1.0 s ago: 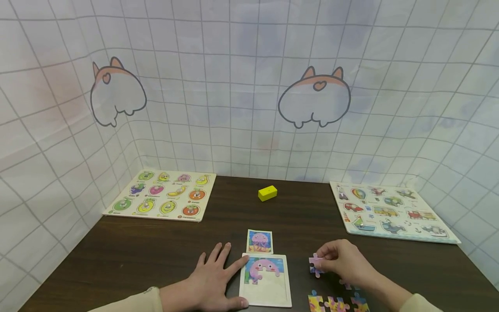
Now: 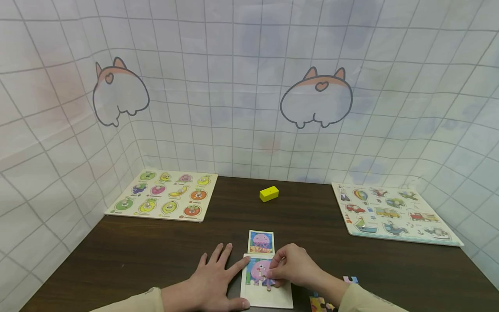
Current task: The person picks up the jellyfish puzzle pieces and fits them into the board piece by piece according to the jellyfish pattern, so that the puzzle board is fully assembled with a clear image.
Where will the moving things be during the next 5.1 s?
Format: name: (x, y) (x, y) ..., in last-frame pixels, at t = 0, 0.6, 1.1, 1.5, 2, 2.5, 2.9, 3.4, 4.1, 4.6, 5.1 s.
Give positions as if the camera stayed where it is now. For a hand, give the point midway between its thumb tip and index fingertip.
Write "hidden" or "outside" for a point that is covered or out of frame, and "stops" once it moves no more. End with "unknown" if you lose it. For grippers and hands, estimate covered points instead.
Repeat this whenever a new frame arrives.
right hand: (267, 271) (266, 272) (266, 271) (266, 270) (266, 270) (266, 271) (274, 262) (320, 259) (349, 274) (346, 274) (343, 269)

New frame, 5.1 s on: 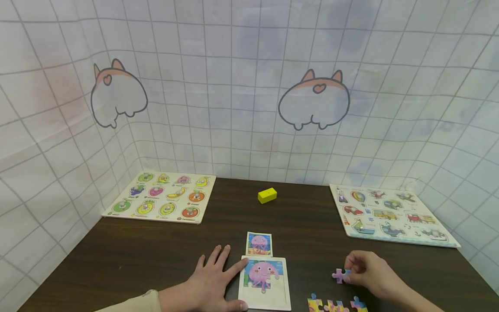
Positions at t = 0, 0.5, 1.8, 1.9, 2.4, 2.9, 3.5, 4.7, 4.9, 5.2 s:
pink and blue edge puzzle piece: (342, 276) (321, 269) (278, 281) stops
right hand: (341, 271) (319, 262) (277, 272) (277, 273) (278, 273) (276, 273) (276, 273) (298, 273) (306, 277) (308, 289)

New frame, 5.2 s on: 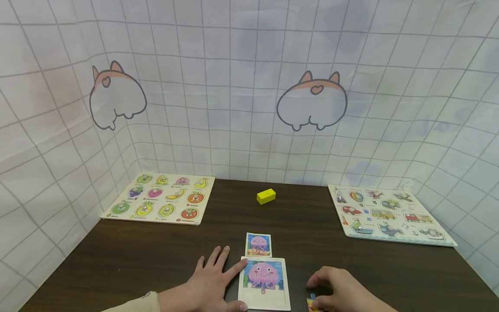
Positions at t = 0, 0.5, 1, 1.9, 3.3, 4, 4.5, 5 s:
yellow corner puzzle piece with blue tab: (313, 304) (312, 303) (309, 302) (274, 295) (249, 293) stops
right hand: (307, 289) (307, 296) (304, 295) (272, 281) (249, 283) stops

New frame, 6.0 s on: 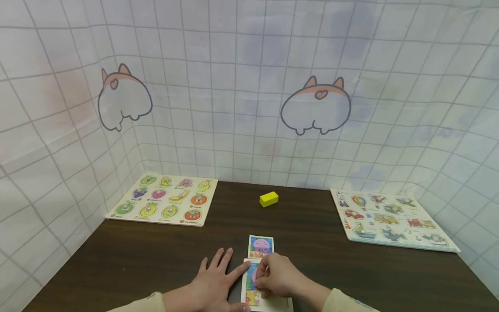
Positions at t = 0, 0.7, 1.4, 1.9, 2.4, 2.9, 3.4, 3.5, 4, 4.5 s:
yellow and pink edge puzzle piece: hidden (337, 309) (337, 309) (334, 307) (330, 308) (302, 295) (273, 296) (271, 296) (266, 298) (265, 299)
right hand: (255, 279) (297, 277) (336, 296) (334, 298) (328, 298) (301, 286) (275, 285) (273, 286) (269, 288) (269, 291)

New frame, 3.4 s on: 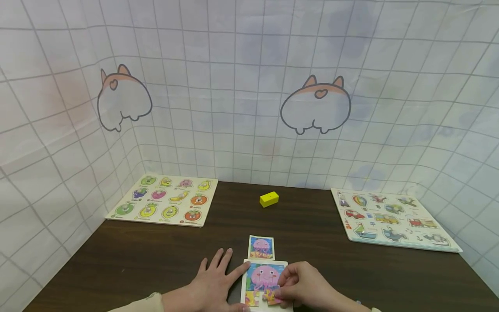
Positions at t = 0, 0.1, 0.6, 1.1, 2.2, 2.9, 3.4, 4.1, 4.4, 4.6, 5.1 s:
right hand: (275, 286) (273, 286) (268, 289) (268, 292) (269, 291) (269, 291) (273, 292) (310, 284) (342, 285) (355, 289) (357, 298)

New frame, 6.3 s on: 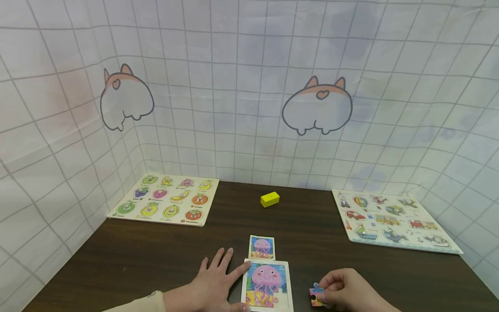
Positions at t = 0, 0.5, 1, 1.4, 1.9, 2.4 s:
blue, pink and yellow corner puzzle piece: (319, 296) (285, 299) (281, 299) stops
right hand: (316, 289) (284, 289) stops

